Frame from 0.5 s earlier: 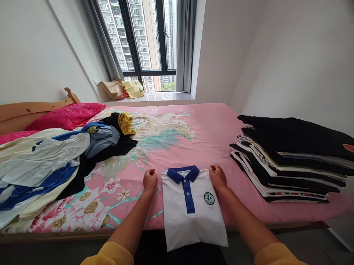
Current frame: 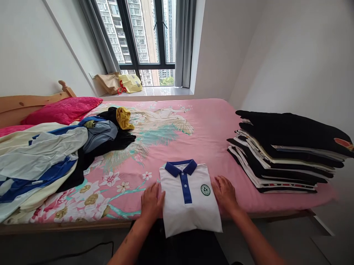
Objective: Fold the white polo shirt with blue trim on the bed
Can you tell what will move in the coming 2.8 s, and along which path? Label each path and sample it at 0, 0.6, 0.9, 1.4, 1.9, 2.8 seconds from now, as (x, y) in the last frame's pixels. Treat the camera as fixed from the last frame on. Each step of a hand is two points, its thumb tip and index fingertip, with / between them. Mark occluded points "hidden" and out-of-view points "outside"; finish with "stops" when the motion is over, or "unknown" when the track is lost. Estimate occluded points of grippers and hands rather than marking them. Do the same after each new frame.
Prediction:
white polo shirt with blue collar: (189, 198) (189, 203) (189, 224) (193, 214) (250, 172) (292, 114)
left hand: (163, 192)/(159, 183) (175, 229)/(176, 223) (172, 254)/(177, 240) unknown
right hand: (213, 182)/(214, 177) (216, 220)/(211, 217) (222, 240)/(212, 229) (219, 218)/(208, 205) (326, 157)/(292, 140) (330, 117)/(332, 125)

